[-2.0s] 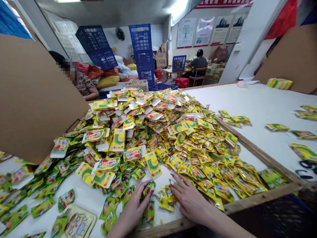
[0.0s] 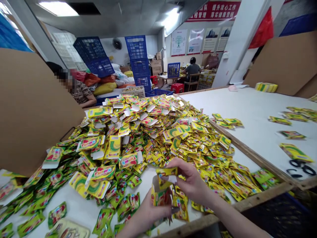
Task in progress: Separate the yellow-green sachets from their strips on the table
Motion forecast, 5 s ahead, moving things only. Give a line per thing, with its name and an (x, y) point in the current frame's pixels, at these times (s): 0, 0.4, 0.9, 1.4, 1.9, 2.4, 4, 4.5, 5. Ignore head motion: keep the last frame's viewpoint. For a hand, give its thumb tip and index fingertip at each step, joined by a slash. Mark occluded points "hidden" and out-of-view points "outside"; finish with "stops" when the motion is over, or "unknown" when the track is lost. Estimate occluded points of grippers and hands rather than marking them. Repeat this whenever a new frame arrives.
yellow carton: (161, 194) (161, 204) (176, 213) (212, 168) (239, 134) stops
yellow and green sachets: (167, 177) (167, 195) hidden hidden hidden hidden hidden hidden hidden
yellow carton: (130, 161) (130, 161) (130, 161) (130, 161) (130, 161) (128, 160) hidden (169, 224) hidden
yellow and green sachets: hidden hidden hidden (178, 203) (158, 183) (167, 180) (171, 202) hidden hidden
left hand: (178, 208)/(173, 198) (172, 219)/(172, 210) (175, 231)/(172, 189) (134, 195)/(136, 194) (153, 182)/(155, 177) (147, 167)/(145, 156) unknown
right hand: (170, 177)/(167, 171) (183, 199)/(163, 197) (196, 199)/(187, 206) (187, 206)/(180, 204) (163, 182)/(168, 187) (169, 183)/(168, 183) (183, 205)/(171, 211) (187, 232)/outside (199, 177)/(193, 166)

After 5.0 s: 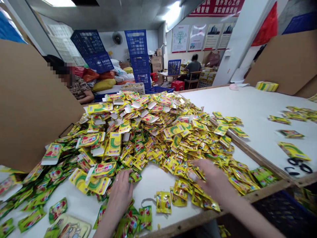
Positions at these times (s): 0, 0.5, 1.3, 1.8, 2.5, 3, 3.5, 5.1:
yellow carton: (103, 169) (103, 169) (103, 169) (103, 168) (155, 182) (159, 200) (162, 202) hidden
yellow and green sachets: hidden (162, 190) (158, 194) (166, 181) (168, 167) (162, 191) (161, 190) hidden
left hand: (131, 182)/(135, 172) (136, 178)/(139, 171) (156, 201)/(157, 181) (102, 162)/(83, 170) (166, 188)/(164, 183) (171, 201)/(171, 192) (177, 208)/(167, 203) (140, 207)/(144, 192)
right hand: (199, 174)/(194, 163) (174, 188)/(169, 189) (161, 201)/(155, 191) (175, 184)/(165, 178) (172, 172)/(167, 164) (177, 194)/(162, 199) (176, 192)/(167, 194) unknown

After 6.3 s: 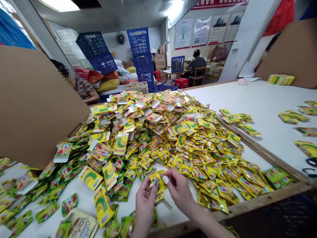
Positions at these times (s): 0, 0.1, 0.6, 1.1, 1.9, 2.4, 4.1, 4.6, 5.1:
yellow carton: (110, 175) (110, 175) (108, 179) (149, 182) (167, 211) hidden hidden hidden hidden
yellow and green sachets: (158, 181) (158, 183) (169, 182) (175, 166) (170, 207) hidden hidden hidden hidden
yellow carton: (103, 206) (103, 206) (103, 206) (103, 206) (103, 206) (103, 206) (114, 189) (153, 202) (166, 211)
yellow and green sachets: hidden hidden hidden hidden hidden hidden (174, 173) (163, 185) (168, 208)
left hand: (155, 182)/(155, 172) (158, 186)/(157, 175) (100, 176)/(113, 163) (156, 188)/(158, 181) (181, 226)/(177, 207) (146, 193)/(144, 180) (126, 189)/(126, 187) (170, 204)/(162, 200) (176, 229)/(177, 205)
right hand: (164, 179)/(165, 176) (162, 183)/(163, 173) (169, 183)/(169, 183) (175, 168)/(173, 164) (183, 201)/(174, 213) (236, 153)/(231, 143) (173, 175)/(172, 175) (167, 187)/(155, 188) (183, 206)/(173, 217)

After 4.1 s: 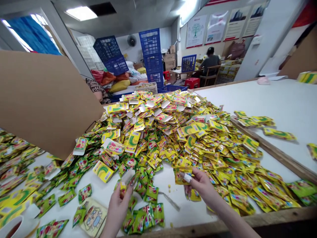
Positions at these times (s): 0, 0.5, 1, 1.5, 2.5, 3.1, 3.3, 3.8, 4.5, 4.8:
yellow carton: (125, 183) (162, 197) (173, 209) hidden hidden hidden hidden hidden hidden hidden
yellow and green sachets: (183, 174) (172, 185) (176, 208) hidden hidden hidden hidden hidden hidden hidden
yellow carton: (132, 141) (132, 141) (132, 141) (132, 141) (132, 141) (142, 142) (170, 172) (158, 199) (166, 236) (169, 232)
yellow and green sachets: hidden hidden hidden hidden (171, 189) (187, 184) (169, 189) (178, 230) outside hidden
left hand: (136, 185)/(135, 182) (178, 204)/(170, 199) (184, 230)/(185, 207) (169, 180)/(165, 175) (170, 187)/(172, 180) (145, 148)/(137, 135) (162, 182)/(160, 169) (157, 183)/(165, 182) outside/(178, 203) outside/(174, 193)
right hand: (182, 176)/(180, 176) (175, 187)/(164, 187) (192, 208)/(181, 217) (271, 159)/(267, 148) (178, 185)/(169, 170) (188, 182)/(183, 179) (176, 190)/(169, 185) (180, 230)/(173, 219) outside outside

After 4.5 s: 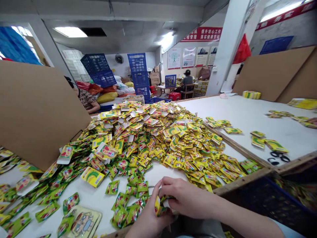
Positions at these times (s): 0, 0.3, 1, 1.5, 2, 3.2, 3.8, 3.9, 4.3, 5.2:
yellow and green sachets: hidden hidden hidden (164, 159) (150, 175) (162, 162) (156, 165) (157, 165) hidden hidden
yellow carton: hidden hidden (111, 148) (111, 148) (111, 148) (122, 159) (152, 178) (153, 179) (155, 181) hidden
left hand: (171, 218)/(166, 180) (172, 214)/(164, 176) (145, 186)/(144, 179) (145, 177)/(144, 175) (145, 172)/(148, 171) (129, 158)/(124, 156) (161, 176)/(158, 175) (163, 177)/(159, 176) (165, 184)/(162, 177) (141, 169)/(142, 164)
right hand: (175, 200)/(161, 201) (178, 195)/(166, 204) (204, 138)/(205, 131) (173, 158)/(169, 157) (160, 169)/(155, 168) (163, 161)/(163, 161) (163, 162)/(155, 166) (164, 163)/(157, 168) (168, 171)/(157, 175) (166, 167)/(160, 164)

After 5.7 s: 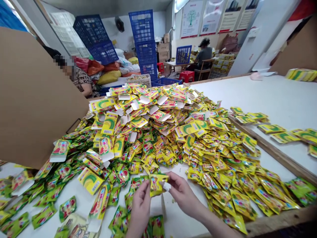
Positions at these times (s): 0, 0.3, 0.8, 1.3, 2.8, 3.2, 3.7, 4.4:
yellow carton: (101, 201) (101, 201) (113, 197) (144, 195) (195, 194) hidden hidden hidden
yellow and green sachets: (158, 184) (158, 192) (166, 197) (166, 196) hidden hidden hidden hidden
green sachet: hidden hidden hidden hidden hidden hidden (151, 166) (143, 181)
left hand: (150, 183)/(154, 179) (153, 193)/(158, 192) (114, 204)/(109, 185) (144, 188)/(148, 176) (177, 212)/(172, 172) (140, 155)/(143, 143) (149, 161)/(151, 166) (142, 180)/(141, 184)
right hand: (162, 186)/(162, 186) (157, 198)/(155, 182) (165, 206)/(158, 195) (168, 200)/(164, 190) (217, 190)/(208, 195) (194, 162)/(190, 150) (180, 162)/(172, 161) (164, 190)/(161, 191)

